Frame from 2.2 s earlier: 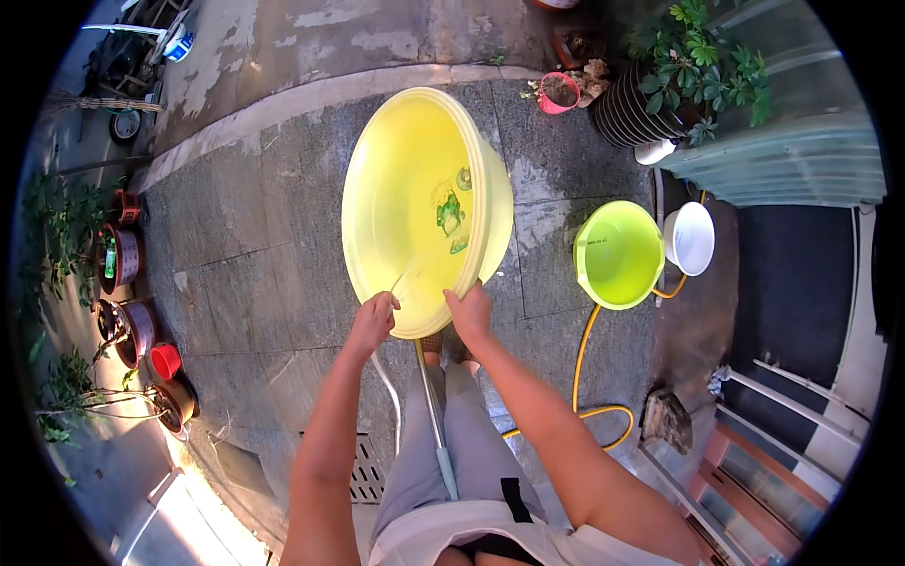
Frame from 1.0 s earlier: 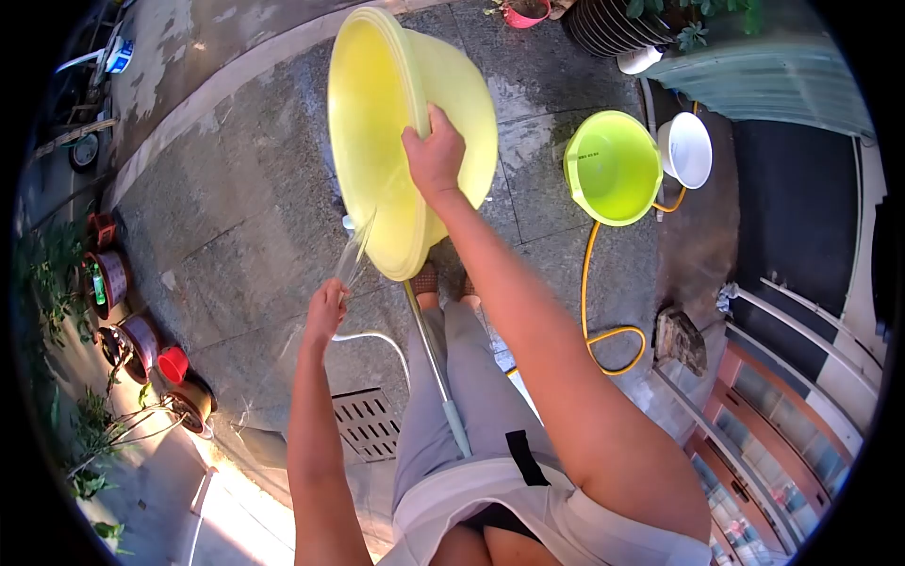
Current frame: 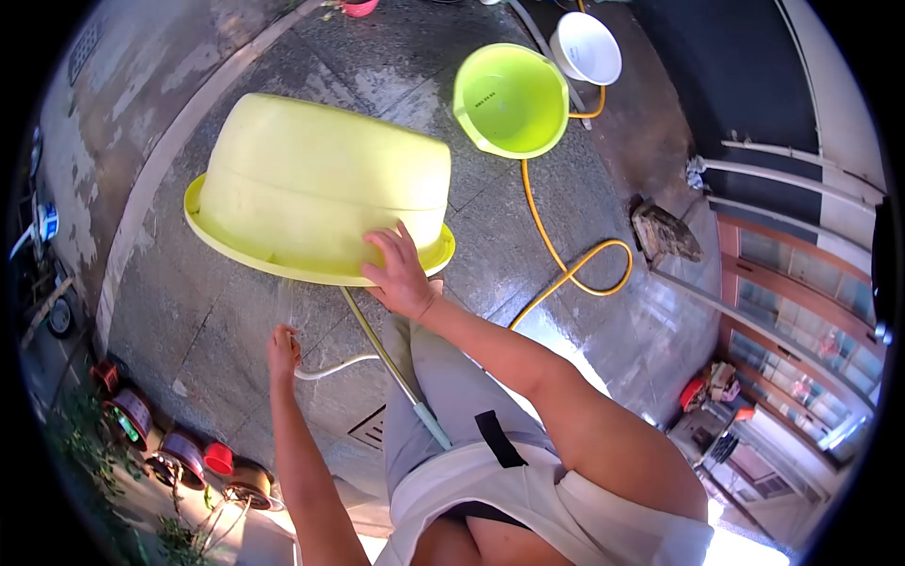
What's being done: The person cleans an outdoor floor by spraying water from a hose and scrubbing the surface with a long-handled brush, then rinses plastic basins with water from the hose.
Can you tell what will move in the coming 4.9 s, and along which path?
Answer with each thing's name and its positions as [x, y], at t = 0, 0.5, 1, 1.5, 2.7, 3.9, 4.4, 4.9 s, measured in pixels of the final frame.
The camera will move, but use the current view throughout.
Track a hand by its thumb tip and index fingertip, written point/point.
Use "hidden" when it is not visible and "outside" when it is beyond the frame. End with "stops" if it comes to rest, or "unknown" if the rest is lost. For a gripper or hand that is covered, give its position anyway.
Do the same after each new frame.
large yellow plastic basin: [322, 188] [458, 177] [619, 245] [582, 259] [600, 209] stops
lime green plastic basin: [511, 100] [511, 100] [511, 100] [511, 100] [509, 114] [334, 197] [377, 211] [338, 217]
white and yellow water hose: [339, 368] [335, 369] [346, 356] [348, 351] [379, 289] [363, 344] [354, 351] [359, 338]
left hand: [281, 326]/[293, 335] [283, 318]/[293, 327] [305, 296]/[314, 305] [308, 287]/[316, 301] [342, 269]/[352, 282] [355, 297]/[358, 305] [326, 306]/[333, 318] [347, 294]/[349, 301]
right hand: [371, 284]/[372, 271] [569, 246]/[586, 230] [692, 301]/[688, 303] [576, 316]/[567, 313] [512, 140]/[506, 142] [406, 239]/[413, 220] [415, 237]/[438, 222] [396, 234]/[410, 227]

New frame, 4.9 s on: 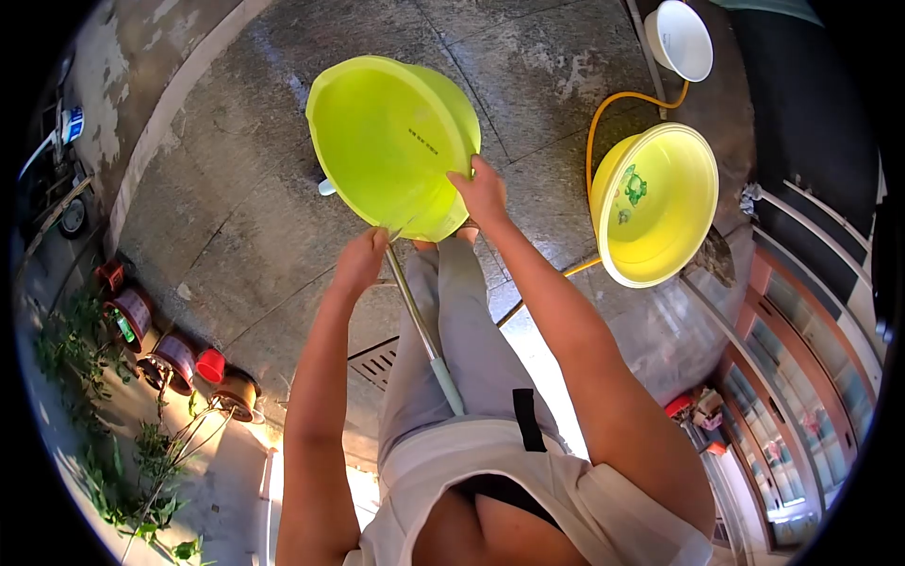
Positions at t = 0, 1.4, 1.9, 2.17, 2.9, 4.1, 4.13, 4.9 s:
lime green plastic basin: [392, 147] [620, 52] [659, 243] [644, 208] stops
long-handled floor brush: [407, 297] [407, 297] [407, 297] [407, 297] [394, 298] [331, 283] [323, 285] [354, 273]
white and yellow water hose: [383, 282] [372, 293] [363, 296] [365, 298] [366, 300] [373, 354] [374, 357] [363, 363]
left hand: [381, 231]/[381, 238] [341, 233]/[349, 245] [330, 239]/[339, 252] [330, 243]/[338, 255] [315, 266]/[327, 276] [334, 368]/[349, 368] stops
right hand: [451, 177]/[467, 171] [619, 116]/[631, 126] [666, 286]/[659, 280] [610, 247]/[606, 242] [411, 326]/[416, 304] [391, 258]/[384, 243] [384, 261]/[377, 244] [452, 270]/[441, 244]

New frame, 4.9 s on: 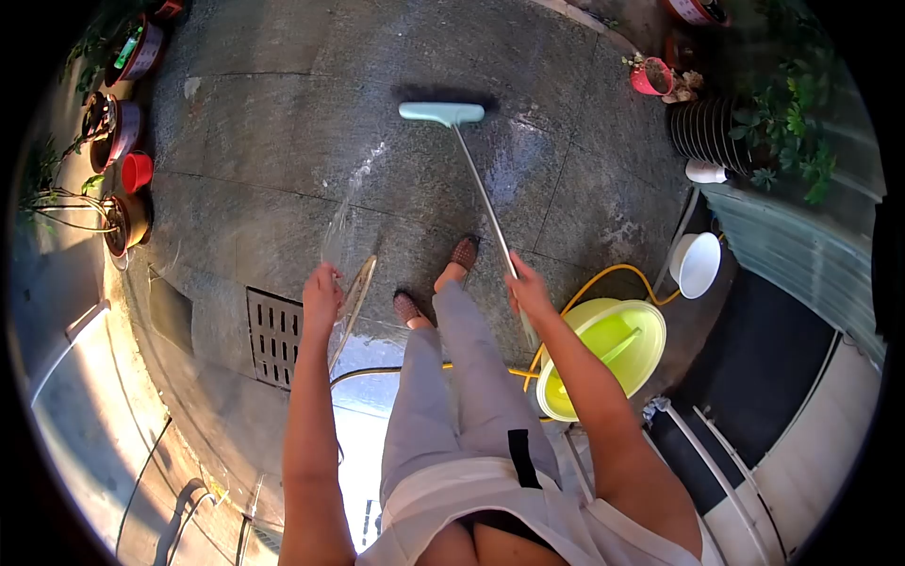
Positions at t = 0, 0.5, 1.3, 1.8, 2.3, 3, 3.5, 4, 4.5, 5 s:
long-handled floor brush: [486, 205] [579, 253] [636, 121] [675, 218] [702, 262] [701, 247] [679, 248] [689, 225] [698, 168] [697, 154]
white and yellow water hose: [362, 290] [408, 280] [535, 140] [620, 175] [646, 218] [620, 216] [599, 206] [617, 204] [657, 196] [661, 190]
left hand: [327, 267]/[339, 280] [421, 164]/[416, 179] [569, 57]/[552, 69] [642, 113]/[623, 116] [668, 188]/[652, 186] [651, 138]/[634, 146] [645, 126]/[629, 133] [659, 100]/[642, 102] [671, 88]/[658, 91] [660, 81]/[647, 85]
right hand: [506, 277]/[510, 253] [591, 353]/[599, 332] [637, 199]/[641, 188] [662, 294]/[658, 288] [683, 334]/[684, 325] [681, 295]/[684, 286] [665, 307]/[667, 296] [682, 306]/[682, 294] [705, 249]/[704, 234] [708, 235]/[706, 221]

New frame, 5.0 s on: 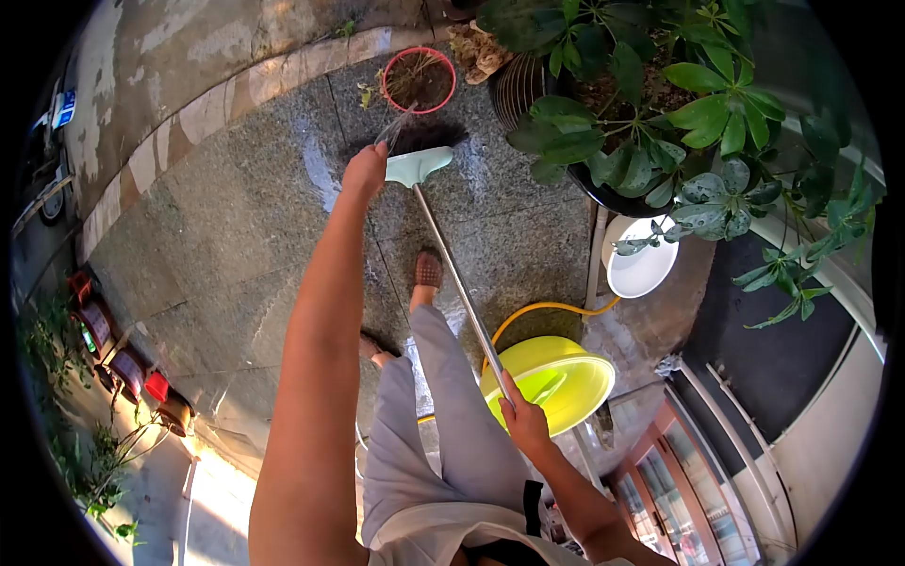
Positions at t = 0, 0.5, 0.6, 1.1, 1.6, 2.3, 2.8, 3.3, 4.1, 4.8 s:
long-handled floor brush: [460, 283] [459, 282] [459, 282] [459, 282] [459, 282] [458, 284] [457, 285] [453, 284] [410, 322] [330, 377]
white and yellow water hose: [359, 436] [361, 434] [359, 430] [358, 426] [359, 431] [361, 439] [535, 311] [519, 328] [277, 513] [264, 470]
left hand: [382, 141]/[378, 154] [381, 138]/[378, 152] [381, 138]/[378, 152] [381, 138]/[376, 152] [383, 140]/[378, 152] [387, 142]/[383, 155] [385, 150]/[381, 163] [370, 167]/[370, 180] [288, 252]/[303, 259] [221, 455]/[238, 454]

